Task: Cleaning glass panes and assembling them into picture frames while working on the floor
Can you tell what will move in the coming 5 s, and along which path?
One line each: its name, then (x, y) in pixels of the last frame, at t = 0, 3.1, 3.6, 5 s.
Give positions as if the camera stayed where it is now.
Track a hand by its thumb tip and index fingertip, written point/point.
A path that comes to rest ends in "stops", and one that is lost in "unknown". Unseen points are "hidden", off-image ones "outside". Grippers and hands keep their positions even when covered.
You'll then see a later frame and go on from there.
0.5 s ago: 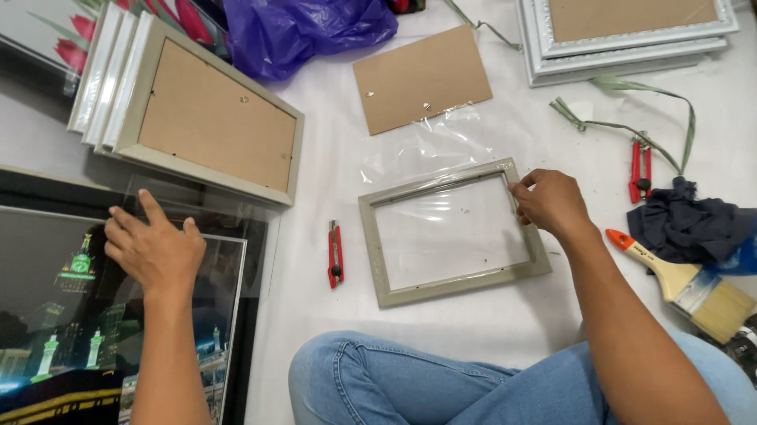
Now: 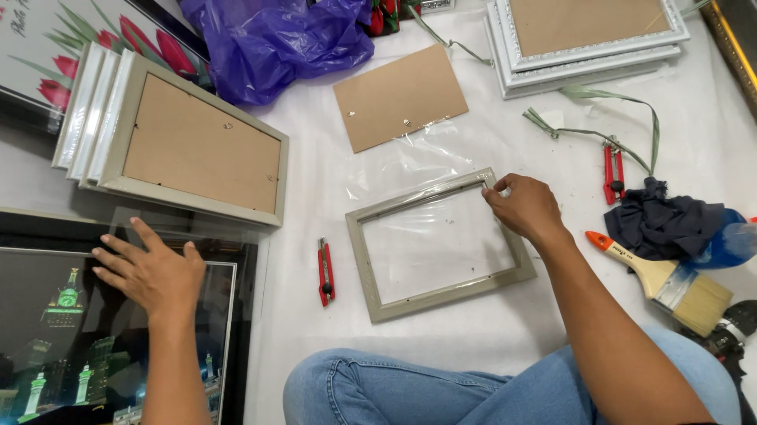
clear glass pane: hidden outside outside (423, 280)
empty beige picture frame: (439, 244) hidden hidden (432, 273)
left hand: (187, 247)/(132, 221) outside outside (298, 271)/(321, 281)
right hand: (486, 192)/(497, 196) (487, 140)/(495, 140) (506, 150)/(512, 144) (514, 207)/(502, 205)

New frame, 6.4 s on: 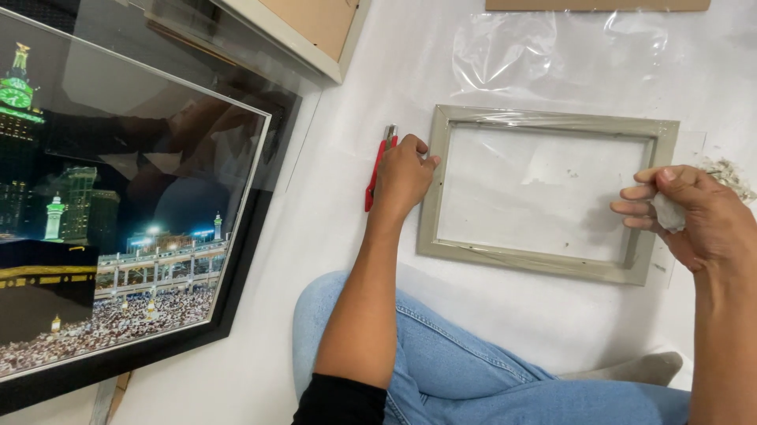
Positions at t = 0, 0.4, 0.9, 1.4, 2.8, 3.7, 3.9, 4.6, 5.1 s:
clear glass pane: (556, 189) (576, 195) (590, 196) (590, 197) (585, 194) (582, 194) (583, 194) (568, 190) (565, 192)
crumpled white tissue: (668, 211) (686, 216) hidden hidden hidden hidden hidden hidden hidden
left hand: (433, 159)/(422, 153) (484, 151)/(479, 155) (469, 144)/(472, 160) (470, 153)/(472, 166) (464, 151)/(468, 164) (458, 156)/(461, 168) (460, 155)/(463, 167) (440, 154)/(444, 166) (438, 154)/(440, 167)
right hand: (667, 168)/(646, 172) (690, 178)/(665, 175) outside/(736, 182) outside/(734, 177) outside/(723, 174) outside/(724, 172) outside/(723, 173) outside/(720, 174) (756, 146)/(717, 177)

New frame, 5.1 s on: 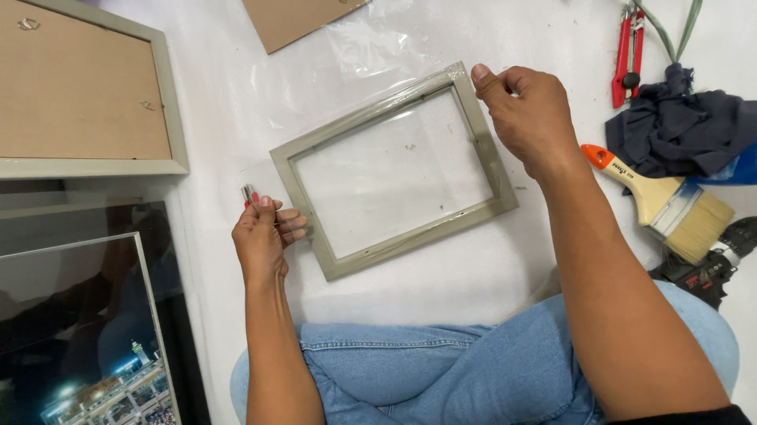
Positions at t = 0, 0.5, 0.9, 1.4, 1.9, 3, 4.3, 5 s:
clear glass pane: (378, 175) (376, 180) (377, 180) (379, 180) (381, 182) (383, 184) (360, 185) (266, 225)
empty beige picture frame: (395, 172) (395, 172) (395, 172) (395, 172) (395, 172) (395, 172) (390, 170) (399, 158)
left hand: (264, 196)/(278, 203) (263, 199)/(278, 204) (268, 195)/(270, 200) (279, 198)/(273, 200) (286, 198)/(277, 199) (290, 203)/(279, 200) (257, 210)/(260, 204) (157, 240)/(178, 239)
right hand: (478, 68)/(481, 101) (488, 134)/(493, 129) (484, 142)/(492, 134) (486, 142)/(493, 133) (487, 143)/(494, 133) (489, 145)/(492, 136) (480, 146)/(489, 138) (489, 130)/(503, 123)

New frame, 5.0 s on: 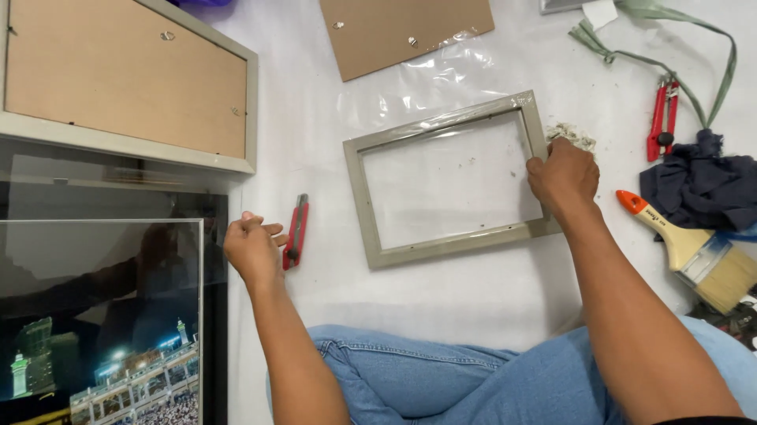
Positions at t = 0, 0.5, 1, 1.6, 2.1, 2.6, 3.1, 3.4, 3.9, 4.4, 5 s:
clear glass pane: (331, 218) (417, 187) (410, 221) (434, 252) (431, 261) (434, 257) (446, 235) (454, 242) (430, 248) (420, 239) (419, 236)
empty beige picture frame: (451, 179) (454, 142) stops
crumpled white tissue: hidden (545, 172) (501, 216) (447, 270) (415, 265) (413, 228) (579, 263) stops
blue spray bottle: (740, 234) (740, 234) (740, 234) (740, 234) (740, 234) (740, 234) (740, 234) outside outside (478, 337) (630, 301)
left hand: (243, 215)/(259, 218) (300, 208)/(317, 209) (296, 223)/(335, 208) (354, 221)/(392, 198) (344, 225)/(382, 201) (367, 225)/(403, 203) (348, 213)/(383, 195) (353, 218)/(396, 196) (335, 222)/(394, 196) (337, 210)/(387, 193) (326, 221)/(387, 195)
right hand: (537, 165)/(550, 161) (545, 110)/(519, 139) (558, 159)/(569, 130) (445, 278)/(445, 280) (410, 293)/(408, 299) (410, 238)/(416, 242) (673, 237)/(692, 238) outside outside (443, 269)/(473, 278) (570, 235)/(601, 243)

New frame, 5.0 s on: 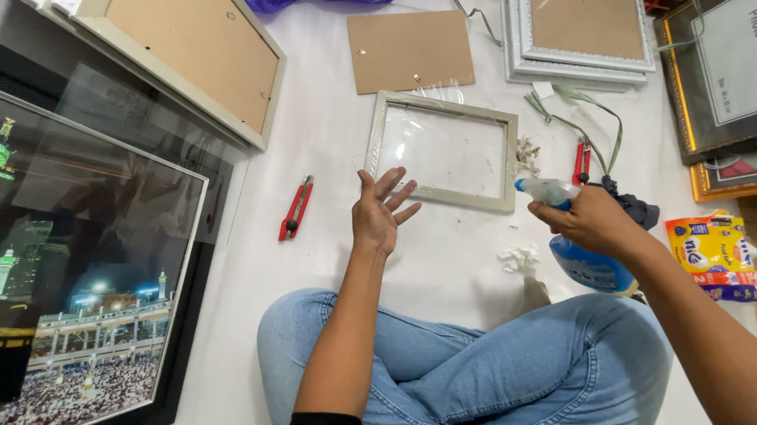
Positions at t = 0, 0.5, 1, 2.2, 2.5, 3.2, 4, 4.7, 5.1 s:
clear glass pane: (426, 201) (439, 208) (438, 207) (414, 197) (408, 193) (406, 170) (398, 172) (404, 173) (407, 170)
crumpled white tissue: (518, 260) (518, 260) (518, 260) (518, 260) (505, 251) (390, 205) (430, 174) (462, 150) (468, 166)
blue spray bottle: (577, 240) (591, 228) (717, 229) (662, 232) stops
left hand: (357, 173)/(399, 169) (364, 175)/(400, 171) (367, 168)/(398, 167) (340, 163)/(388, 155) (333, 165)/(376, 156) (336, 159)/(355, 150) (325, 159)/(345, 146) (335, 159)/(352, 145) (338, 159)/(357, 145)
right hand: (533, 209)/(549, 222) (554, 211)/(551, 198) (751, 201)/(736, 211) (528, 227)/(532, 215) (516, 258)/(509, 245) (390, 247)/(384, 211) (387, 248)/(381, 207) (449, 175)/(454, 154) (457, 168)/(466, 162)

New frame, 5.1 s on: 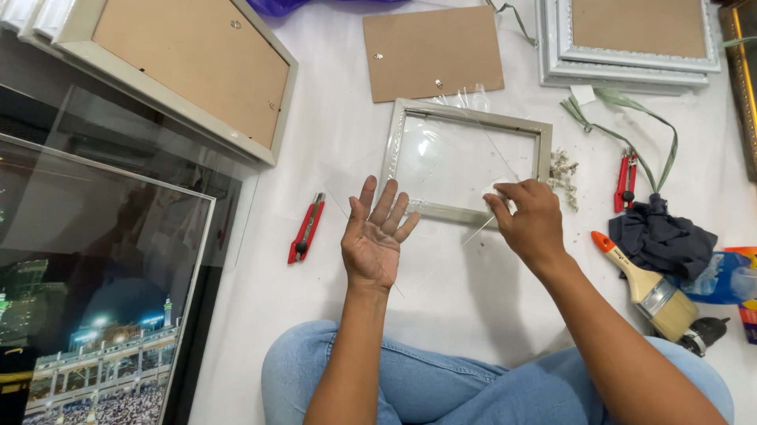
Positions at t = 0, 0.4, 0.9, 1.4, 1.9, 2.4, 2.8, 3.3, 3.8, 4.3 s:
clear glass pane: (426, 207) (429, 214) (445, 222) (458, 228) (463, 235) (463, 234) (467, 247) (470, 253) stops
crumpled white tissue: (497, 196) (437, 226) (429, 231) (435, 227) (439, 224) (434, 226) (433, 225) (446, 212) (471, 199) (464, 214)
left hand: (348, 196)/(370, 176) (356, 201)/(379, 180) (377, 210)/(398, 189) (392, 212)/(412, 195) (395, 215)/(420, 199) (404, 219)/(423, 202) (412, 226)/(432, 212) (412, 226)/(447, 216) stops
right hand: (484, 196)/(495, 190) (437, 238)/(440, 238) (433, 236)/(436, 240) (435, 233)/(442, 235) (442, 231)/(448, 234) (435, 230)/(444, 234) (426, 235)/(431, 240) (444, 216)/(447, 223) (463, 205)/(465, 218) (463, 210)/(466, 217)

